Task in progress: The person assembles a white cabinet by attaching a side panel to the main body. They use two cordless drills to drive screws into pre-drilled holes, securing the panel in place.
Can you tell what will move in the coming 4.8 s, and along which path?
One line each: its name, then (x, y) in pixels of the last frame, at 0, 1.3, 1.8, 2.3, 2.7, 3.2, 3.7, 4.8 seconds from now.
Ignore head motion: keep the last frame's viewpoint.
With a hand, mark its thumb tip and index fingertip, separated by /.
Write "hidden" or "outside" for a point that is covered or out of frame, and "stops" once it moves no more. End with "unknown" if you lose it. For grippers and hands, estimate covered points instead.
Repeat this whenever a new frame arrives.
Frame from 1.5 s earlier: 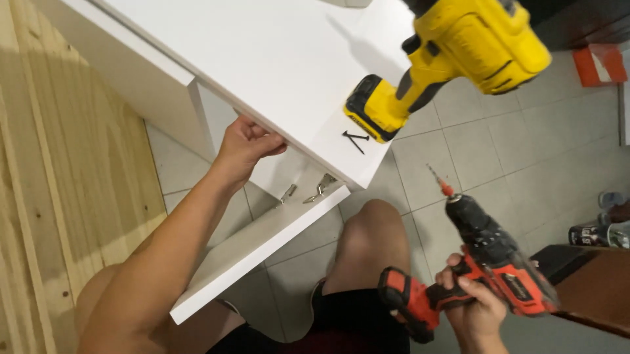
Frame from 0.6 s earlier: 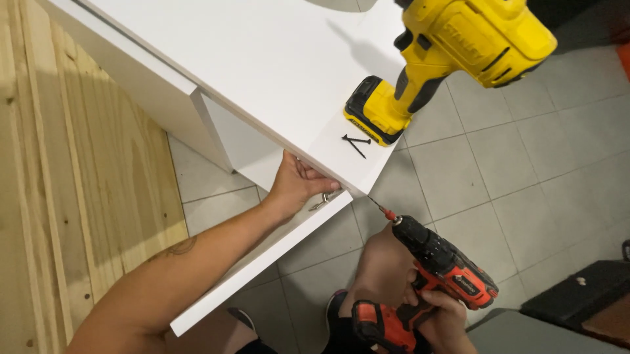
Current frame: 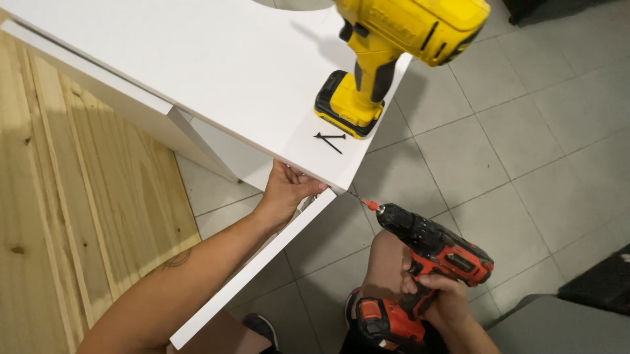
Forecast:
red and black cordless drill: (435, 254) (432, 250) (430, 248) (431, 248) (434, 248) (442, 248) (452, 247) (463, 247)
left hand: (325, 187)/(304, 154) (322, 193)/(311, 162) (322, 192)/(311, 168) (322, 190)/(309, 161) (324, 190)/(311, 158) (300, 173)/(288, 146) (269, 141)/(264, 122) (302, 166)/(295, 128)
right hand: (421, 276)/(412, 261) (420, 277)/(404, 254) (420, 276)/(402, 254) (420, 273)/(402, 251) (421, 271)/(405, 250) (430, 270)/(412, 250) (440, 266)/(421, 246) (458, 270)/(440, 249)

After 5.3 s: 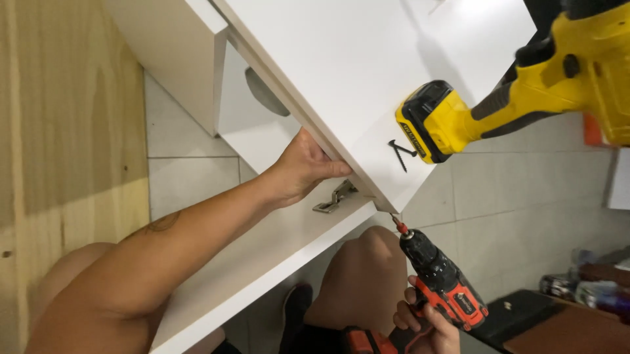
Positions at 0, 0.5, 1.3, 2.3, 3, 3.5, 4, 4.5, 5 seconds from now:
red and black cordless drill: (443, 285) (434, 287) (435, 291) (422, 287) (423, 286) (426, 285) stops
left hand: (350, 171)/(355, 133) (360, 181)/(358, 145) (355, 181)/(359, 152) (342, 174)/(342, 138) (342, 173)/(341, 137) (345, 176)/(345, 142) (345, 177)/(345, 144) (344, 178)/(344, 148) (346, 177)/(347, 151)
right hand: (430, 302)/(412, 279) (417, 303)/(402, 279) (417, 311)/(402, 289) (401, 306)/(390, 285) (401, 307)/(389, 286) (403, 305)/(393, 288) (406, 307)/(396, 292) (405, 306)/(398, 296) (405, 305)/(399, 298)

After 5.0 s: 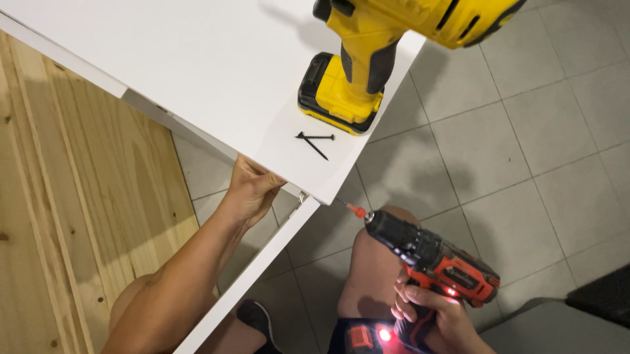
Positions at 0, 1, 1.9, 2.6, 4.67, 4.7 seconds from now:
red and black cordless drill: (433, 264) (435, 264) (433, 266) (435, 260) (541, 282) (538, 281)
yellow cordless drill: (379, 39) (379, 39) (379, 39) (191, 127) (184, 218) (184, 218)
left hand: (285, 179)/(291, 151) (287, 179)/(292, 154) (271, 213)/(266, 202) (243, 132)/(134, 40) (218, 235)/(218, 233) (218, 246)/(218, 242)
right hand: (407, 291)/(401, 285) (406, 289)/(402, 282) (407, 284)/(399, 271) (412, 279)/(400, 264) (565, 251)/(555, 259) (548, 260)/(536, 265)

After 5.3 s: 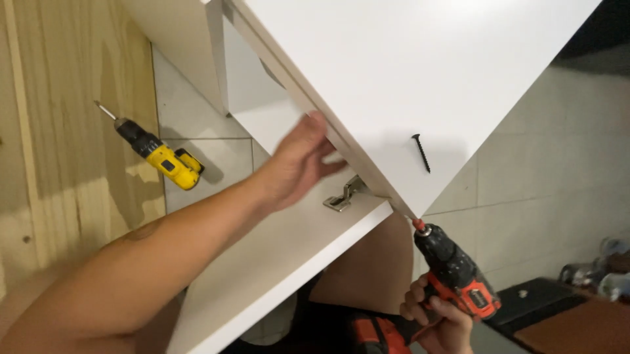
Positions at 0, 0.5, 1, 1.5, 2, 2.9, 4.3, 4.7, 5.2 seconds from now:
red and black cordless drill: (455, 283) (463, 280) (468, 284) (473, 286) (471, 283) (498, 286) (489, 285) (492, 287) (483, 295)
left hand: (321, 113)/(350, 104) (384, 147)/(389, 107) (355, 157)/(368, 113) (367, 150)/(377, 95) (374, 154)/(348, 112) (399, 166)/(398, 100) (397, 167)/(403, 130) (400, 162)/(406, 104) (368, 167)/(401, 110)
right hand: (434, 295)/(422, 281) (442, 285)/(430, 271) (451, 296)/(443, 282) (454, 297)/(447, 283) (451, 296)/(443, 282) (479, 302)/(466, 304) (469, 305)/(456, 299) (472, 303)/(460, 301) (465, 305)/(458, 295)

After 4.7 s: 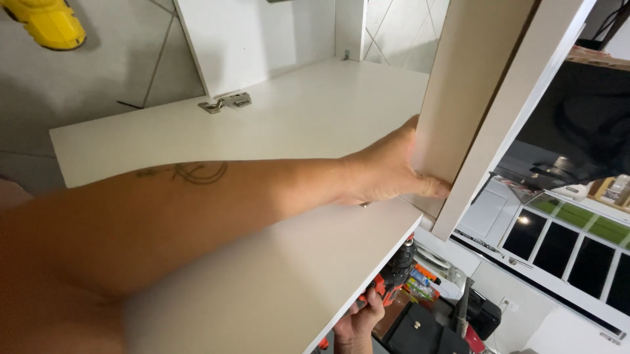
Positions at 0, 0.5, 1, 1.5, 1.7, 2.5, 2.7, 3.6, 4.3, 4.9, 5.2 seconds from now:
red and black cordless drill: (390, 280) (382, 285) (374, 277) (372, 279) (371, 279) (359, 272) (354, 269) (356, 280) (356, 282) (361, 285) (361, 284)
left hand: (453, 195)/(454, 131) (474, 208)/(461, 140) (498, 211)/(434, 146) (478, 213)/(459, 169) (491, 217)/(471, 180) (458, 206)/(448, 205) (434, 200)/(426, 166) (435, 204)/(428, 186) (439, 210)/(426, 203) (448, 213)/(437, 173) (450, 214)/(436, 173)
right hand: (370, 290)/(362, 287) (366, 291)/(361, 281) (358, 284)/(351, 270) (355, 283)/(348, 269) (352, 283)/(346, 270) (337, 270)/(332, 258) (331, 270)/(326, 258) (331, 285)/(326, 278) (328, 287)/(324, 284) (332, 288)/(329, 283) (333, 288)/(329, 289)

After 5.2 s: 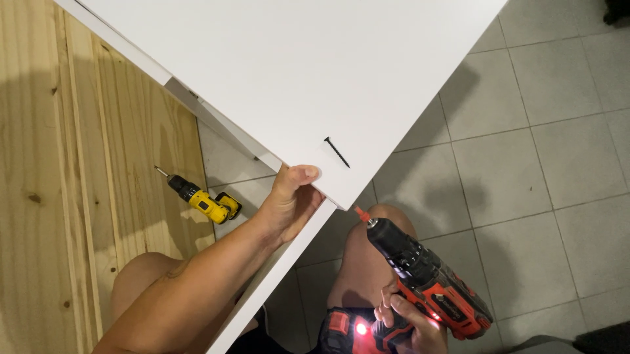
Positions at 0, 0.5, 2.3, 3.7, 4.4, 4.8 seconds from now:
red and black cordless drill: (428, 285) (426, 280) (472, 95) (301, 65) stops
black screw: (338, 152) (338, 152) (338, 152) (337, 123) (365, 194) (360, 191)
left hand: (320, 170)/(334, 144) (320, 170)/(332, 147) (315, 152)/(323, 139) (321, 148)/(321, 131) (308, 154)/(322, 141) (312, 150)/(323, 136)
right hand: (392, 296)/(390, 298) (391, 293)/(389, 288) (475, 80)/(508, 111) (338, 132)/(339, 129) (368, 199)/(374, 194) (368, 195)/(375, 192)

